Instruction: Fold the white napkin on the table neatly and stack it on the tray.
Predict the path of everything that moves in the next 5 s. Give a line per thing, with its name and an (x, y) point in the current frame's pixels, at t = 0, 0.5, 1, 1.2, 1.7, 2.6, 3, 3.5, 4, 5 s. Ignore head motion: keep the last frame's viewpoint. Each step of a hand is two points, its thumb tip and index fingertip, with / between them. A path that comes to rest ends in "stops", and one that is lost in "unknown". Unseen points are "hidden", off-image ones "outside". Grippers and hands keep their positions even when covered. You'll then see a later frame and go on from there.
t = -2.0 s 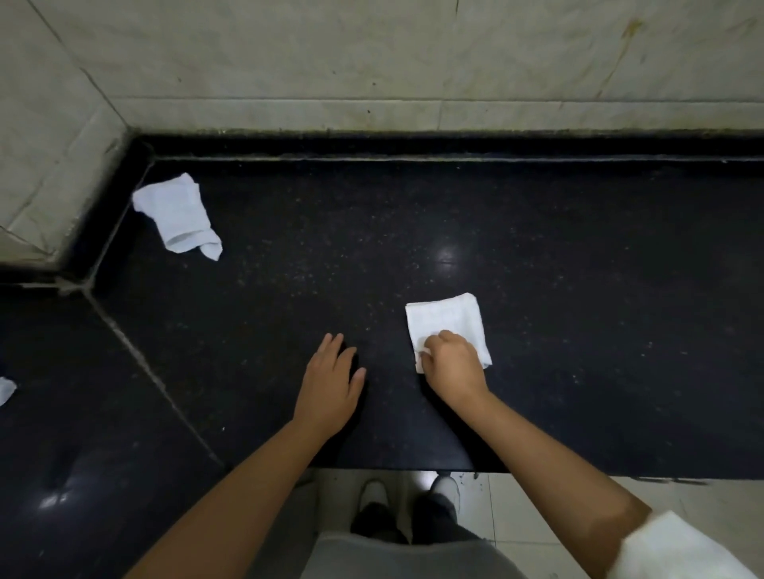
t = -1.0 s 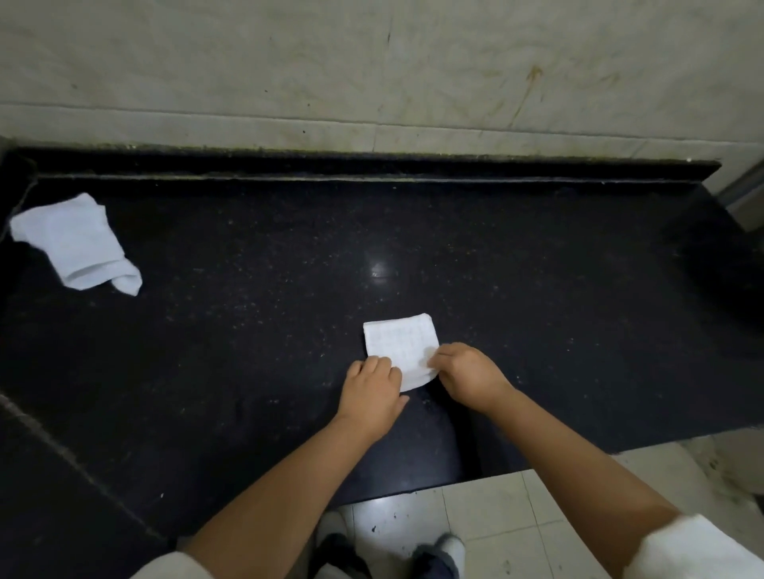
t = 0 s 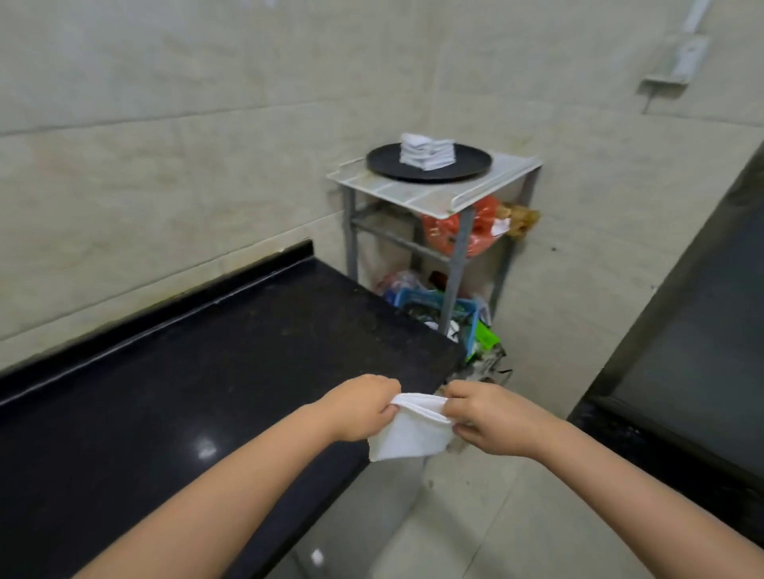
white napkin: (412, 427) (494, 231) (461, 115) (446, 99) (439, 134) (432, 135) (440, 129) hidden hidden hidden
left hand: (397, 398)/(387, 405) (478, 218)/(473, 223) (447, 96)/(442, 95) (435, 97)/(432, 95) (433, 134)/(428, 132) (431, 143)/(426, 142) (412, 134)/(394, 122) (293, 275)/(223, 256) unknown
right hand: (458, 423)/(455, 419) (515, 217)/(516, 204) (483, 102)/(472, 102) (462, 101)/(451, 100) (452, 136)/(443, 137) (450, 143)/(440, 144) (436, 125)/(425, 115) (319, 233)/(265, 193) unknown

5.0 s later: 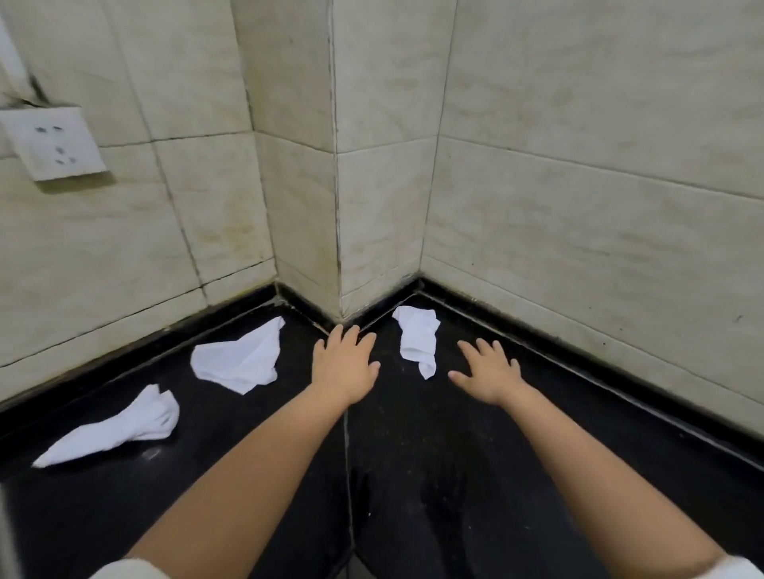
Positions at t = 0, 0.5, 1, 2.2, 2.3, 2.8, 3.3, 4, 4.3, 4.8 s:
white napkin: (418, 337) (418, 335) (422, 361) (596, 424) (622, 447) outside outside outside (657, 514) (613, 575)
left hand: (378, 355)/(371, 324) (377, 353)/(376, 334) (399, 356)/(399, 338) (547, 374)/(545, 371) (548, 410)/(543, 405) outside (513, 517)/(508, 522) (519, 520)/(514, 521) (554, 478)/(555, 479) (577, 524)/(587, 511)
right hand: (449, 370)/(460, 338) (427, 343)/(437, 354) (446, 366)/(439, 368) (746, 450)/(735, 444) (748, 513)/(737, 510) outside outside outside outside outside

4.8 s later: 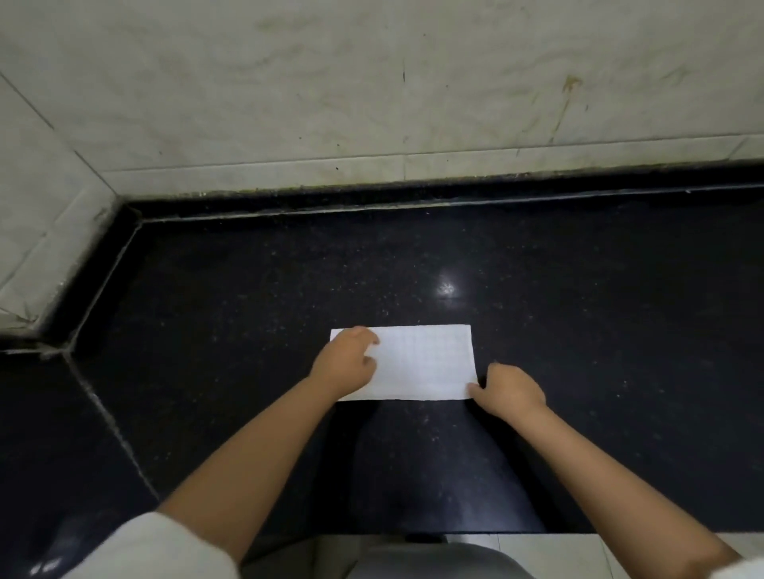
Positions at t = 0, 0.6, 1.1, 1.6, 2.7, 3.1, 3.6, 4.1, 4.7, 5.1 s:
white napkin: (407, 362) (404, 362) (347, 346) (350, 358) outside outside hidden hidden outside outside
left hand: (367, 349)/(375, 330) (405, 360)/(388, 329) (311, 347)/(305, 323) (299, 379)/(305, 358) (755, 403)/(741, 398) outside unknown
right hand: (472, 380)/(488, 393) (469, 391)/(472, 387) (366, 353)/(369, 351) (361, 413)/(350, 410) outside outside unknown

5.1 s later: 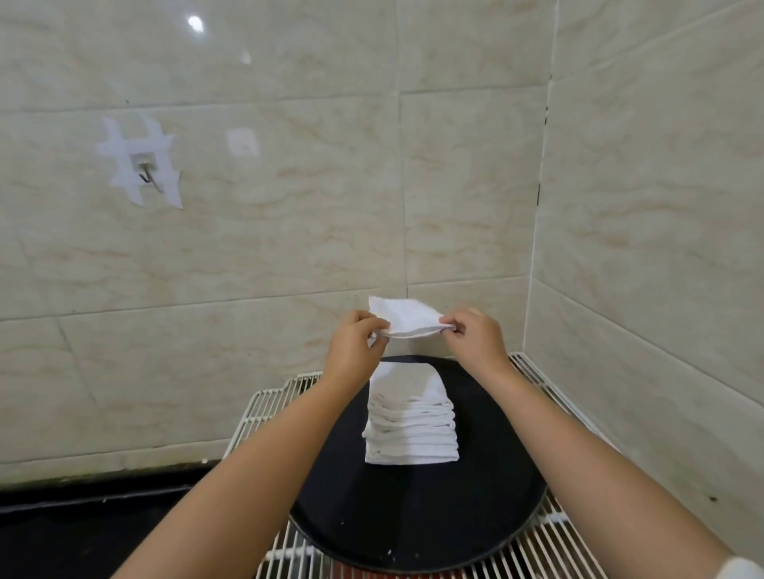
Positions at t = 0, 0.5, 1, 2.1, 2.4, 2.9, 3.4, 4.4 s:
white napkin: (407, 318) (400, 387) (303, 437) hidden hidden hidden hidden hidden
left hand: (382, 332)/(385, 323) (381, 405)/(386, 382) outside unknown
right hand: (452, 326)/(442, 320) (449, 410)/(446, 414) outside/(6, 388) unknown

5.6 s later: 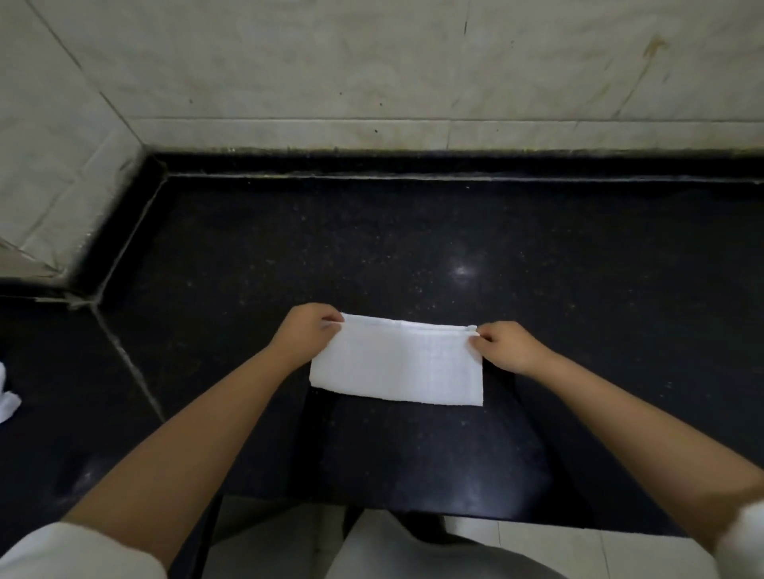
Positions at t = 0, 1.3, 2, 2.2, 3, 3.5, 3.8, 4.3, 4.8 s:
white napkin: (399, 361) (401, 324) (405, 323) (393, 313) (356, 315) (400, 306) (643, 373) outside hidden
left hand: (334, 320)/(342, 318) (329, 378)/(329, 368) (407, 323)/(399, 288) (383, 313)/(376, 275) (343, 359)/(345, 345) (375, 315)/(379, 318) (585, 332)/(573, 328) outside unknown
right hand: (472, 337)/(490, 355) (463, 381)/(468, 367) (468, 345)/(468, 354) (441, 316)/(444, 318) (400, 389)/(385, 366) (444, 330)/(433, 324) (698, 363)/(679, 357) outside unknown

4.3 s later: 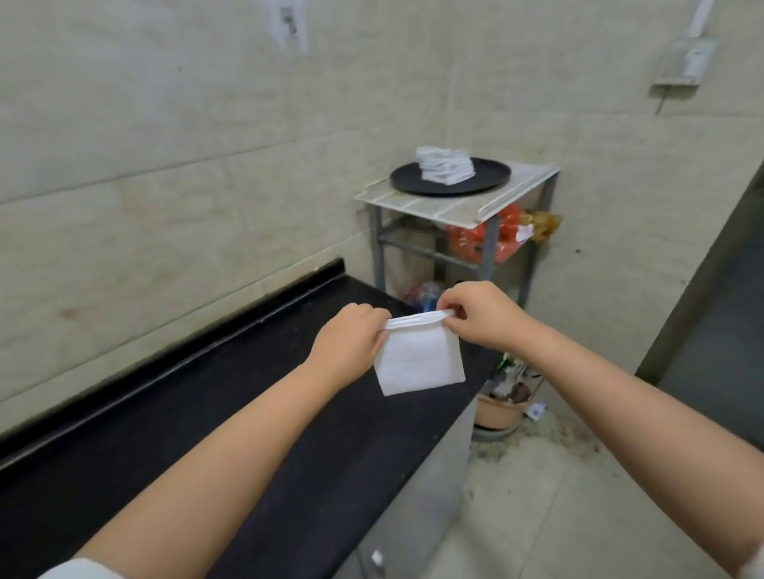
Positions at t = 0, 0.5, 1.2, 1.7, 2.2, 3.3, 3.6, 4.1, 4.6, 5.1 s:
white napkin: (419, 353) (480, 168) (462, 111) (469, 127) (487, 124) hidden hidden hidden hidden hidden
left hand: (384, 324)/(384, 316) (458, 158)/(451, 156) (438, 121)/(433, 123) (445, 148)/(437, 154) (427, 163)/(404, 156) unknown
right hand: (447, 311)/(437, 314) (503, 146)/(494, 150) (460, 121)/(453, 124) (466, 152)/(461, 154) (438, 149)/(421, 142) unknown

